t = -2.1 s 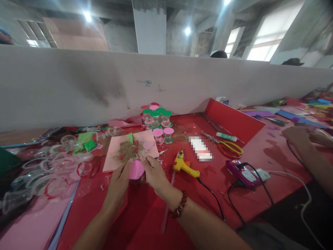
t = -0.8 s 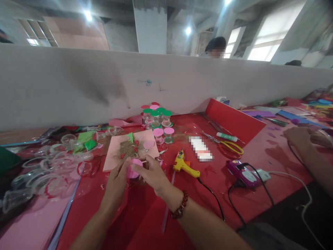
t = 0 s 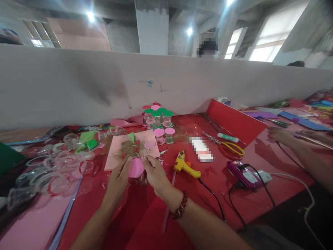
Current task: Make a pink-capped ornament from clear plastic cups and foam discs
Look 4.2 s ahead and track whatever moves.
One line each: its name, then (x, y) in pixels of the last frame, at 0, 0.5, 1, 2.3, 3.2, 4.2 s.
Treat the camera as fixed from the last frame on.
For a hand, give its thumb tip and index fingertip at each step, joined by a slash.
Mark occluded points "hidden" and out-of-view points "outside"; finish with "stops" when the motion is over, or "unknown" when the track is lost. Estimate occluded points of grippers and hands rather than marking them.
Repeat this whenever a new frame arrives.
clear plastic cup ornament with pink foam cap: (136, 169) (136, 170) (137, 169) (139, 163) (137, 163) (136, 168)
left hand: (134, 158)/(138, 159) (134, 158)/(138, 160) (133, 158)/(138, 158) (143, 166)/(141, 153) (135, 164)/(141, 159) unknown
right hand: (142, 158)/(140, 167) (139, 162)/(138, 165) (141, 158)/(140, 167) (146, 156)/(143, 163) (137, 160)/(137, 158) (137, 161)/(139, 160)

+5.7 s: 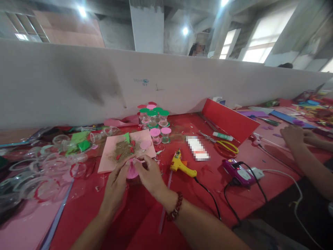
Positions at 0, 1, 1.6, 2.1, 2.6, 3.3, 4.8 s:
clear plastic cup ornament with pink foam cap: (132, 171) (136, 165) (135, 166) (132, 166) (133, 167) (128, 169) (127, 170)
left hand: (130, 163)/(135, 158) (134, 163)/(131, 151) (133, 164)/(130, 153) (131, 159)/(136, 156) (134, 162)/(137, 157) (129, 163)/(130, 159) (129, 160)/(129, 160)
right hand: (135, 161)/(134, 164) (143, 156)/(137, 161) (142, 155)/(139, 165) (140, 156)/(139, 170) (140, 158)/(138, 162) (137, 163)/(135, 168) (137, 170)/(135, 173)

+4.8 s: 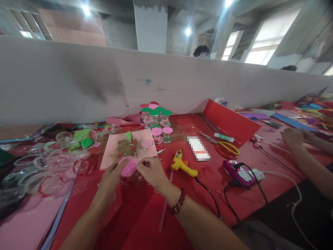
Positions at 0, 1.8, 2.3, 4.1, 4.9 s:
right hand: (138, 168)/(136, 171) (137, 161)/(137, 164) (137, 166)/(136, 170) (138, 168)/(136, 172) (141, 165)/(141, 167)

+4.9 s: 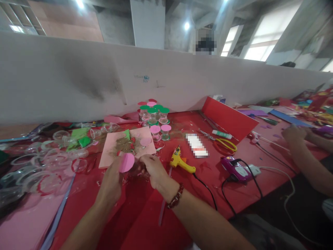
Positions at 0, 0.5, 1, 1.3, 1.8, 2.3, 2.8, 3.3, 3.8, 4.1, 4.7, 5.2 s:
clear plastic cup ornament with pink foam cap: (127, 164) (128, 166) (131, 164) (131, 165) (141, 151) (167, 120) stops
clear plastic cup with red-stained rim: (82, 165) (82, 165) (82, 165) (82, 165) (82, 165) (82, 165) (82, 165) (82, 165) (76, 167) (119, 158) (135, 156) (132, 167)
left hand: (133, 164)/(129, 162) (127, 155)/(129, 156) (131, 158)/(131, 157) (127, 156)/(129, 157) (125, 159)/(120, 155) (115, 155)/(117, 154) (120, 157)/(119, 155) (126, 164)/(125, 155) (81, 168)/(82, 161) (113, 160)/(116, 158) (128, 159)/(131, 155) (128, 166)/(132, 162)
right hand: (140, 163)/(140, 165) (136, 158)/(139, 159) (137, 158)/(138, 163) (136, 159)/(139, 165) (149, 149)/(151, 156) (170, 115)/(171, 121) (172, 120)/(170, 126) (140, 158)/(140, 160) (131, 168)/(134, 176) (132, 163)/(132, 155) (137, 153)/(135, 150) (129, 174)/(124, 161)

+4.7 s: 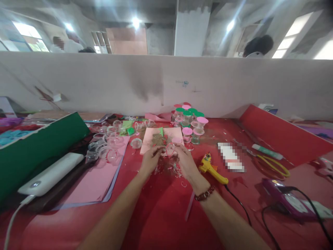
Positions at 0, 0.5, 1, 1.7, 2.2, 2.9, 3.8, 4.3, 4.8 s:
clear plastic cup with red-stained rim: (169, 150) (166, 158) (168, 153) (171, 153) (168, 151) stops
left hand: (164, 151)/(166, 148) (163, 156)/(166, 154) (167, 152)/(165, 153) (174, 156)/(172, 145) (173, 155)/(170, 145) (165, 151)/(166, 143) (166, 150)/(166, 143) (169, 152)/(168, 144) (172, 156)/(171, 147)
right hand: (173, 147)/(171, 145) (165, 163)/(162, 151) (172, 152)/(168, 150) (175, 148)/(170, 151) (174, 152)/(170, 152) stops

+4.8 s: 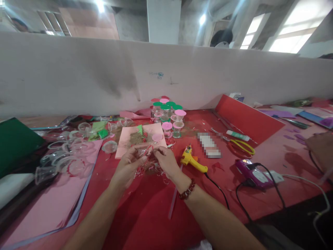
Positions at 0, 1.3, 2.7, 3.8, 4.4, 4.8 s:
left hand: (149, 157)/(147, 147) (139, 149)/(139, 144) (148, 152)/(145, 147) (148, 152)/(147, 150) (146, 151)/(143, 149) (147, 153)/(144, 151)

